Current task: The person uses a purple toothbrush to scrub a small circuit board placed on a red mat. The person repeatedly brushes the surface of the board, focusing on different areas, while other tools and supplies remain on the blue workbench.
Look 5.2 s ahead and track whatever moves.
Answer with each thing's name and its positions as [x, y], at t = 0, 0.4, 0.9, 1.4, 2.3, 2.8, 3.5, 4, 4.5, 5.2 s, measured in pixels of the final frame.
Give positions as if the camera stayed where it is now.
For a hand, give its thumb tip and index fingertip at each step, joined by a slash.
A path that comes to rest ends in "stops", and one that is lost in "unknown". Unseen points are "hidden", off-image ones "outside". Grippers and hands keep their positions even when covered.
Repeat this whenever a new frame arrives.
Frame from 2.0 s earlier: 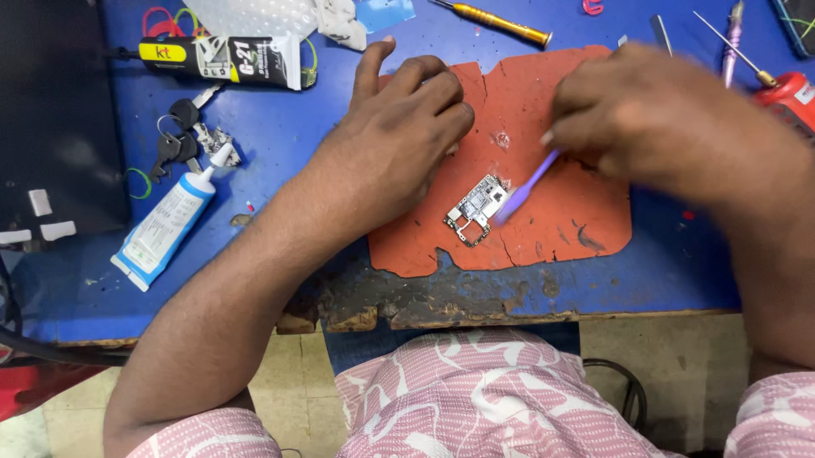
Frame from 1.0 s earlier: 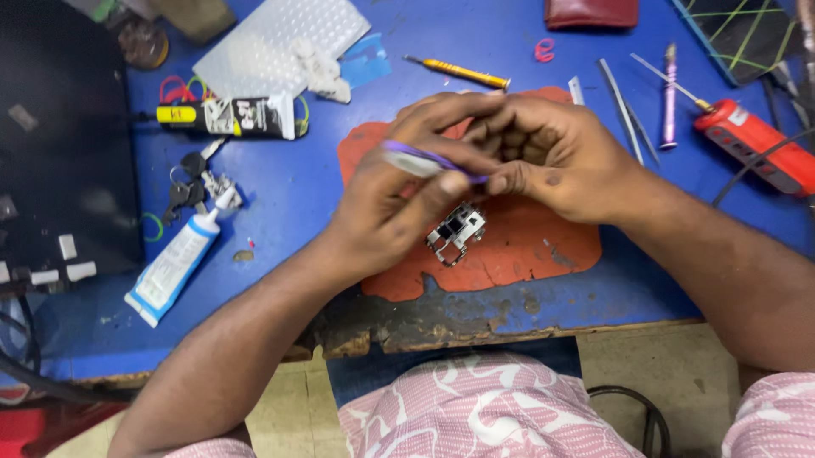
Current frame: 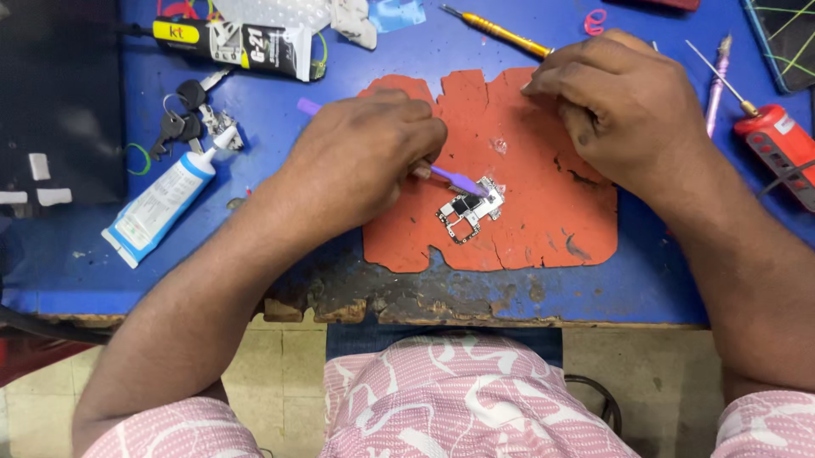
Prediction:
purple toothbrush: [392, 149] [415, 157] [419, 153] [417, 151] [425, 147] [408, 128] [431, 151] [423, 144] [418, 134] [432, 140]
left hand: [416, 163]/[416, 156] [441, 176]/[434, 175] [447, 171]/[442, 171] [443, 162]/[444, 161] [440, 168]/[439, 168] [416, 147]/[425, 143] [447, 170]/[444, 167] [438, 161]/[438, 157] [439, 152]/[441, 148] [456, 156]/[455, 153]
right hand: [563, 90]/[543, 89] [548, 104]/[527, 99] [544, 121]/[520, 110] [540, 122]/[518, 112] [532, 125]/[518, 113] [532, 124]/[517, 109] [529, 129]/[514, 111] [527, 128]/[514, 109] stops

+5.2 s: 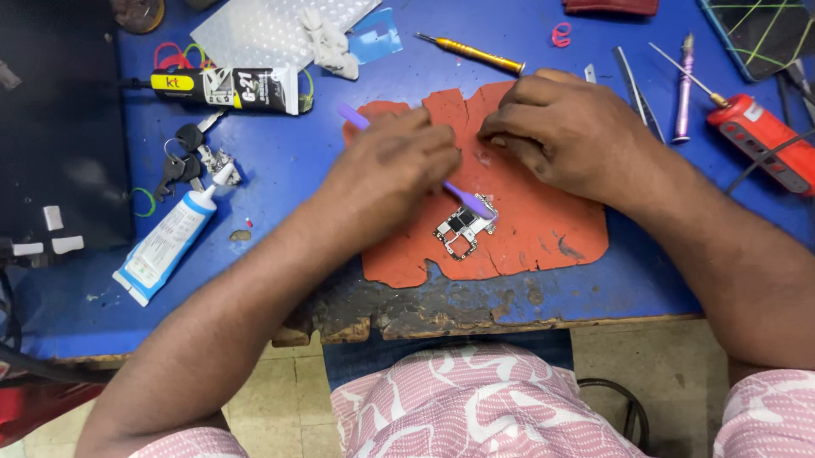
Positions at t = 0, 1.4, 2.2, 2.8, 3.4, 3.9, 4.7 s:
purple toothbrush: [416, 163] [415, 158] [416, 158] [404, 160] [395, 163] [409, 176] [417, 170]
left hand: [440, 176]/[439, 173] [441, 173]/[438, 168] [442, 177]/[437, 171] [435, 176]/[431, 173] [424, 180]/[418, 176] [431, 195]/[431, 190] [443, 188]/[450, 181]

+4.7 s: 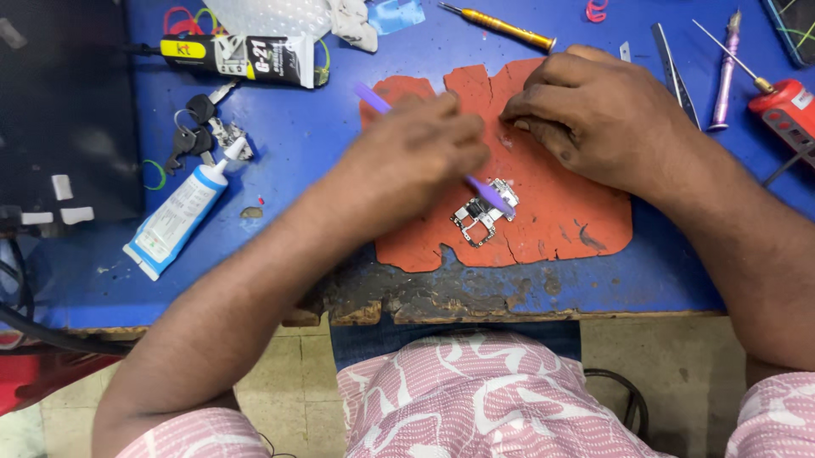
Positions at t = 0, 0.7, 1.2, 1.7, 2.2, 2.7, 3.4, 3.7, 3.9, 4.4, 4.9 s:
purple toothbrush: [434, 150] [430, 145] [428, 154] [416, 137] [425, 147] [433, 148] [444, 157] [432, 150] [422, 138] [422, 133] [436, 154]
left hand: [461, 170]/[469, 163] [457, 165]/[455, 164] [453, 174]/[450, 173] [441, 156]/[439, 155] [450, 164]/[450, 165] [460, 172]/[457, 169] [470, 182]/[473, 170] [458, 172]/[454, 168] [453, 161]/[450, 157] [447, 153]/[454, 148] [461, 175]/[459, 172]

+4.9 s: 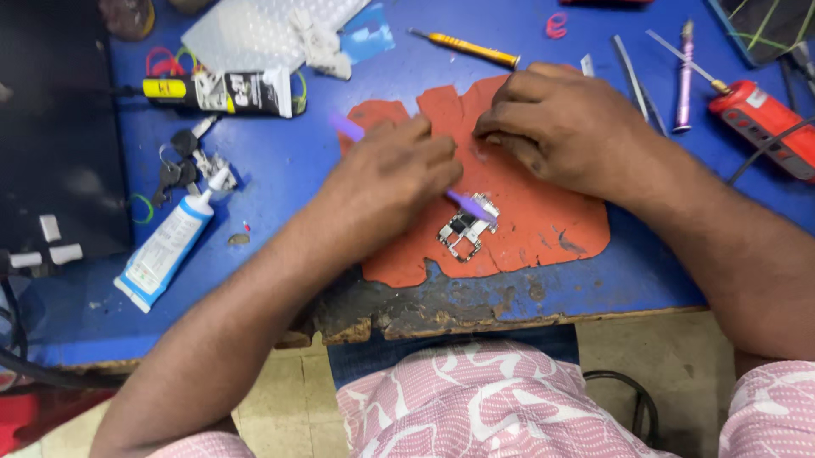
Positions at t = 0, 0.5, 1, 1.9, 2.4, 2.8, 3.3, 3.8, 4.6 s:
purple toothbrush: [414, 169] [396, 164] [400, 167] [386, 172] [407, 195] [396, 172] [412, 175] [410, 157] [437, 176]
left hand: [439, 188]/[438, 186] [429, 182]/[425, 178] [425, 191]/[428, 188] [415, 193]/[413, 193] [431, 217]/[434, 213] [424, 189]/[425, 187] [443, 198]/[440, 193] [443, 173]/[441, 165] [466, 202]/[465, 199]

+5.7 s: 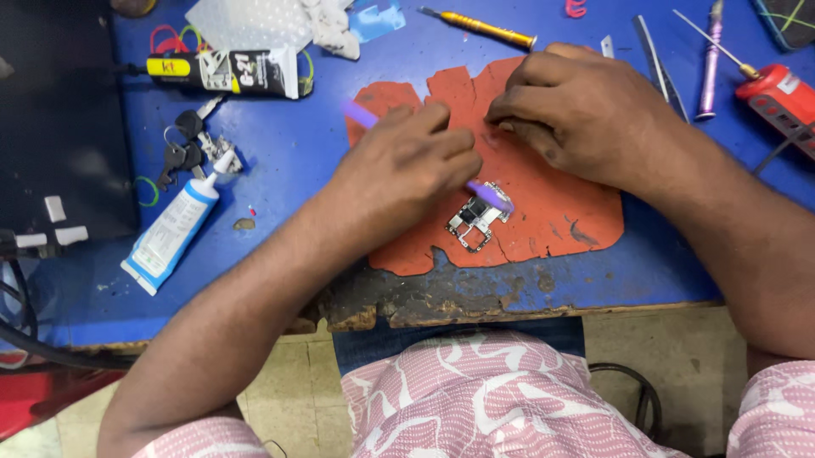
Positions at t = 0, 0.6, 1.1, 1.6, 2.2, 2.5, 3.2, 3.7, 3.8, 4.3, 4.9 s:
purple toothbrush: [428, 156] [433, 168] [412, 162] [418, 165] [404, 172] [403, 171] [388, 150] [433, 161] [430, 186] [575, 55] [597, 50]
small circuit board: [480, 216] [480, 216] [480, 216] [480, 216] [480, 216] [480, 216] [480, 216] [480, 216] [480, 216] [497, 222] [499, 193]
left hand: [457, 183]/[458, 173] [457, 190]/[462, 186] [438, 182]/[436, 181] [442, 186]/[444, 186] [432, 196]/[428, 195] [428, 192]/[427, 190] [425, 172]/[418, 169] [455, 166]/[452, 164] [443, 178]/[458, 183] [500, 257]/[485, 181] [473, 216]/[457, 164]
right hand: [510, 135]/[499, 120] [509, 133]/[500, 119] [509, 132]/[499, 120] [509, 135]/[495, 119] [509, 138]/[498, 123] [508, 137]/[496, 123] [514, 133]/[502, 118] [487, 179]/[470, 138] [498, 206]/[474, 162] [572, 79]/[555, 61] [600, 54]/[604, 44]

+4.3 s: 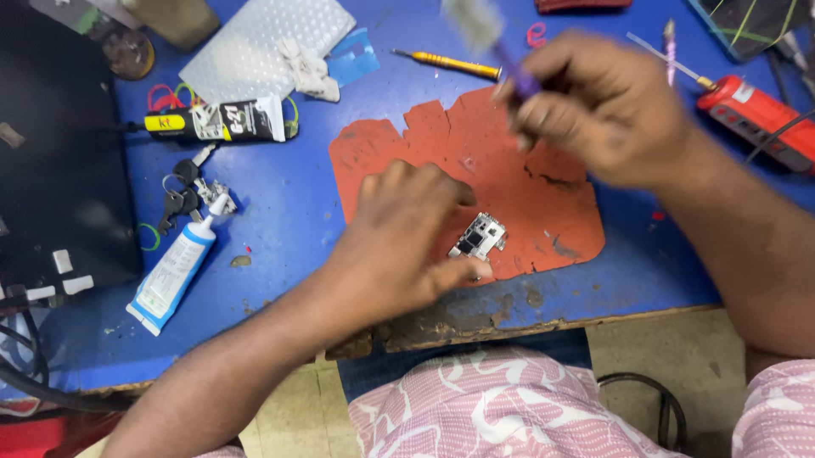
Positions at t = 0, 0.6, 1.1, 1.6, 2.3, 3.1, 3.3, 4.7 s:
purple toothbrush: [526, 87] [551, 78] [557, 117] [539, 154] [534, 163] [523, 159] [514, 166] [528, 145]
small circuit board: [476, 242] [475, 215] [456, 200] [450, 199] stops
left hand: [483, 275]/[463, 204] [457, 238]/[437, 190] [445, 235]/[425, 186] [444, 236]/[420, 184] [441, 239]/[419, 180] [443, 239]/[423, 182] [442, 236]/[423, 184] [434, 237]/[421, 185]
right hand: [526, 108]/[511, 92] [553, 83]/[559, 72] [562, 126]/[565, 100] [540, 168]/[542, 146] [538, 182]/[540, 167] [529, 181]/[528, 164] [525, 181]/[525, 163] [538, 159]/[555, 147]

